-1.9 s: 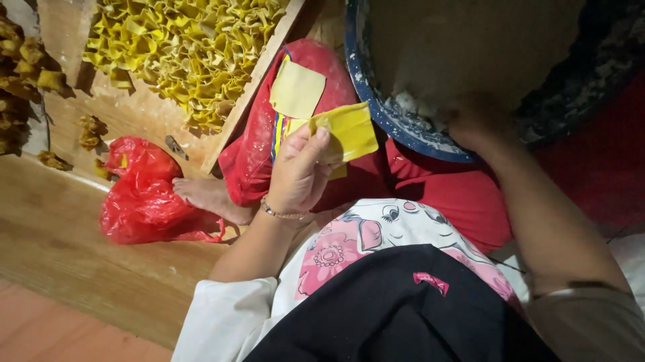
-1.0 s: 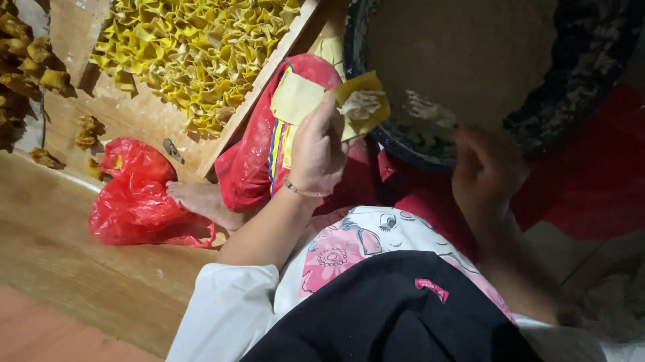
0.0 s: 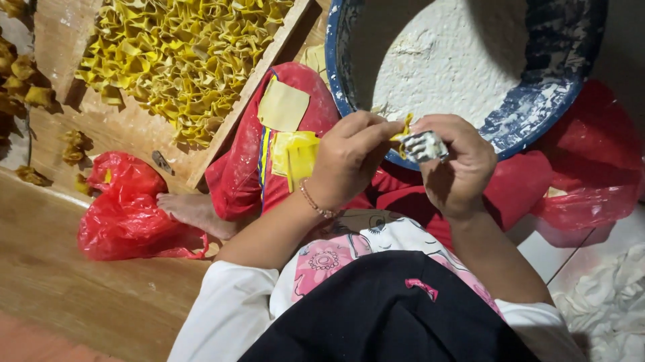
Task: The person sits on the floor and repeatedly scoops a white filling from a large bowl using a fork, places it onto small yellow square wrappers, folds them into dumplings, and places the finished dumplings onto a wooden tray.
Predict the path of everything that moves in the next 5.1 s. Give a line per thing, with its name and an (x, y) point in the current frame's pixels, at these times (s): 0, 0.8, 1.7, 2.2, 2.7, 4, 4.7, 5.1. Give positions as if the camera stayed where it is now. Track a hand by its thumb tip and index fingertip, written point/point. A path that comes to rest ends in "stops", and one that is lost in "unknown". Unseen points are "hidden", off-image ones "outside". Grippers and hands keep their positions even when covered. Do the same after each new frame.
metal fork: (426, 148) (459, 99) (448, 103) (449, 104) (449, 104) (421, 120) (402, 121) (413, 134)
yellow dumpling wrapper: (403, 137) (248, 136) (173, 135) (172, 126) (169, 119) hidden hidden hidden
pale yellow dumpling wrapper: (283, 106) (283, 106) (283, 106) (283, 106) (283, 106) (283, 101) (364, 117) (349, 105)
left hand: (391, 136)/(401, 127) (253, 136)/(247, 129) (174, 141)/(175, 138) (175, 132)/(167, 118) (170, 124)/(168, 112) (269, 106)/(273, 108) (342, 108)/(355, 101) (319, 101)/(336, 92)
right hand: (409, 138)/(416, 137) (418, 128)/(448, 109) (410, 129)/(434, 114) (415, 130)/(438, 118) (416, 128)/(438, 118) (453, 136)/(446, 137) (418, 137)/(418, 130) (427, 139)/(424, 136)

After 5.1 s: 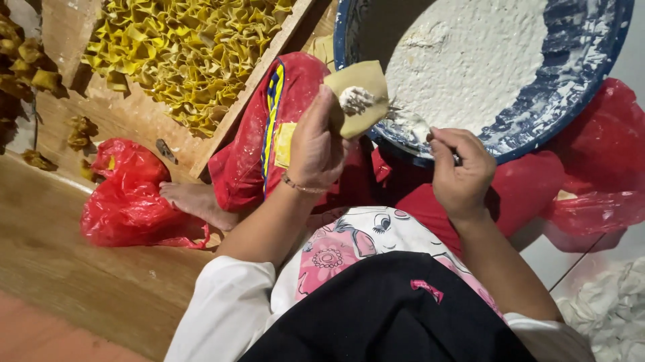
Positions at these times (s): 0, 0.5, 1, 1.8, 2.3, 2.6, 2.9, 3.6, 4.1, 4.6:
metal fork: (421, 131) (482, 130) (464, 118) (453, 100) (443, 98) (439, 98) (426, 113) (372, 138) (410, 117) (352, 114)
pale yellow dumpling wrapper: (357, 99) (411, 123) (412, 131) (166, 121) (168, 101) hidden hidden hidden hidden hidden
yellow dumpling wrapper: hidden hidden hidden hidden hidden hidden hidden (347, 156) (310, 140) (242, 119)
stack of yellow wrappers: (286, 145) (286, 145) (286, 145) (286, 145) (286, 145) (286, 145) (296, 143) (292, 139) (354, 132) (281, 126)
left hand: (326, 93)/(344, 85) (402, 158)/(398, 99) (411, 134)/(416, 115) (159, 123)/(161, 127) (163, 106)/(169, 107) (182, 103)/(188, 94) (316, 171)/(317, 173) (336, 150)/(338, 146) (280, 127)/(288, 128) (223, 127)/(227, 120)
right hand: (436, 136)/(432, 133) (442, 127)/(443, 126) (424, 129)/(444, 110) (430, 118)/(440, 105) (418, 116)/(431, 107) (424, 120)/(427, 109) (427, 136)/(420, 127) (358, 157)/(359, 153) (377, 140)/(388, 140) (377, 134)/(365, 126)

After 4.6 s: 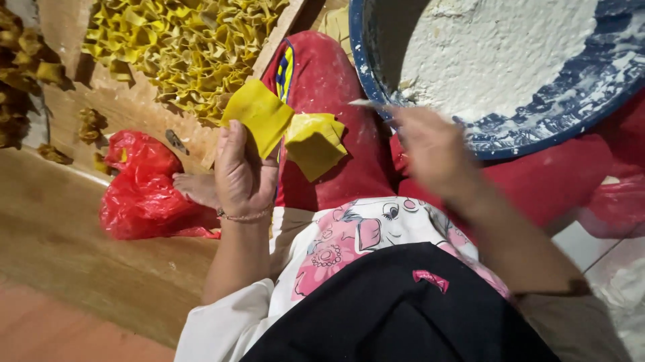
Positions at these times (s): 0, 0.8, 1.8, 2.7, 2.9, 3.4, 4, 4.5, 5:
metal fork: (377, 107) (436, 106) (414, 117) (504, 115) (505, 143) (457, 113) (464, 83) (463, 81) (443, 98)
yellow dumpling wrapper: (257, 116) (312, 116) (355, 94) (407, 118) (415, 129) (405, 140) (182, 130) (181, 110) hidden
left hand: (237, 125)/(241, 117) (282, 131)/(293, 123) (318, 89)/(337, 91) (401, 163)/(403, 83) (403, 136)/(407, 117) (405, 148)/(425, 139) (184, 129)/(181, 130) (189, 113)/(188, 113) (313, 163)/(316, 160)
right hand: (406, 127)/(392, 120) (458, 112)/(450, 112) (433, 130)/(433, 126) (440, 115)/(442, 110) (433, 123)/(438, 121) (415, 130)/(437, 105) (424, 104)/(443, 88) (438, 112)/(444, 89) (465, 117)/(458, 103)

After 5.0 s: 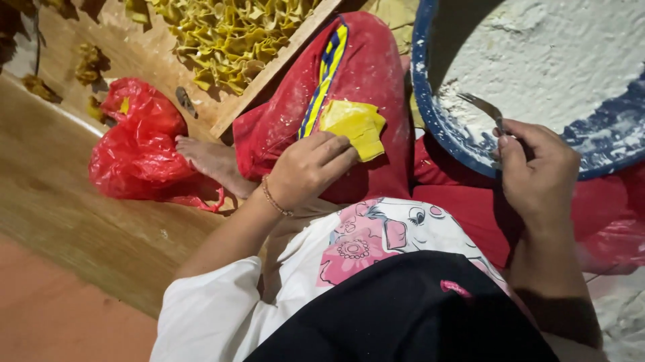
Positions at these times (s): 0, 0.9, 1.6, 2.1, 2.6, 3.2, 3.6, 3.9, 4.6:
metal fork: (490, 113) (499, 136) (508, 169) (505, 171) outside (600, 201) outside (525, 156) (544, 155)
yellow dumpling wrapper: (356, 131) (314, 118) (355, 187) (366, 176) (397, 147) (402, 142) (455, 129) (458, 142) (460, 146)
small wrapper scrap: hidden hidden hidden hidden hidden hidden (632, 213) (492, 167) (466, 158)
left hand: (350, 154)/(354, 151) (305, 121)/(313, 103) (367, 194)/(371, 180) (371, 172)/(389, 176) (402, 145)/(406, 156) (411, 138)/(425, 148) (460, 122)/(441, 146) (446, 130)/(452, 135) (456, 131)/(468, 133)
right hand: (509, 137)/(504, 121) (503, 151)/(500, 149) (493, 175)/(492, 170) (492, 175)/(493, 174) outside (590, 206)/(590, 211) outside (475, 166)/(496, 162) (478, 159)/(500, 157)

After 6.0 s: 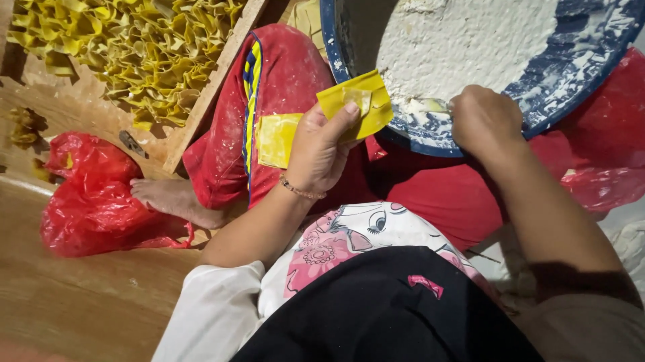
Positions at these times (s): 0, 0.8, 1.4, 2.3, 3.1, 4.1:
metal fork: (433, 106) (393, 110) (431, 123) (423, 150) (462, 133) (392, 154)
yellow dumpling wrapper: (357, 105) (373, 103) (386, 117) (426, 120) (339, 149) (112, 97)
left hand: (355, 107)/(359, 92) (348, 99)/(361, 97) (358, 101)/(373, 105) (400, 143)/(415, 128) (335, 154)/(340, 143) (133, 112)/(119, 92)
right hand: (476, 121)/(464, 127) (412, 127)/(411, 123) (404, 122)/(414, 103) (436, 138)/(442, 128) (424, 119)/(447, 99) (378, 176)/(378, 161)

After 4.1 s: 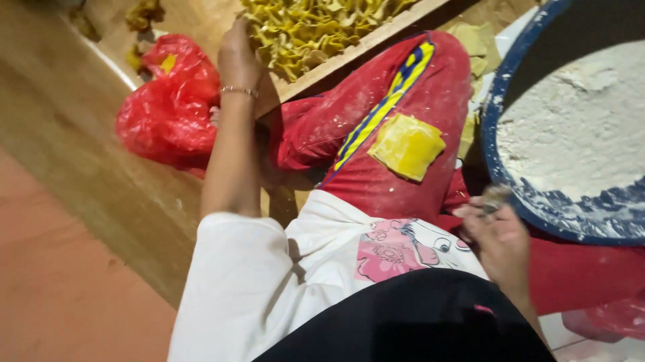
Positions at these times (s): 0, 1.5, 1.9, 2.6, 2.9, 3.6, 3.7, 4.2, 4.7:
metal fork: (492, 202) (451, 138) (460, 140) (504, 144) (453, 154) (480, 160) (479, 153) (482, 154) (503, 147)
stack of yellow wrappers: (407, 147) (407, 147) (422, 149) (495, 165) stops
floury yellow dumpling wrapper: (407, 147) (405, 147) (387, 134) (375, 121) (406, 165) (397, 138) (411, 154) (425, 153) (398, 130)
left hand: (253, 47)/(253, 24) (409, 142)/(410, 142) (393, 138)/(390, 141) (359, 105)/(366, 107) (420, 171)/(416, 160) (386, 147)/(384, 139) (403, 160)/(402, 150) (444, 163)/(443, 151) (423, 140)/(420, 119)
right hand: (468, 216)/(472, 202) (426, 155)/(429, 151) (439, 161)/(441, 153) (500, 162)/(491, 152) (427, 179)/(440, 162) (453, 174)/(457, 170) (453, 167)/(457, 165) (467, 162)/(474, 165) (476, 155)/(480, 153)

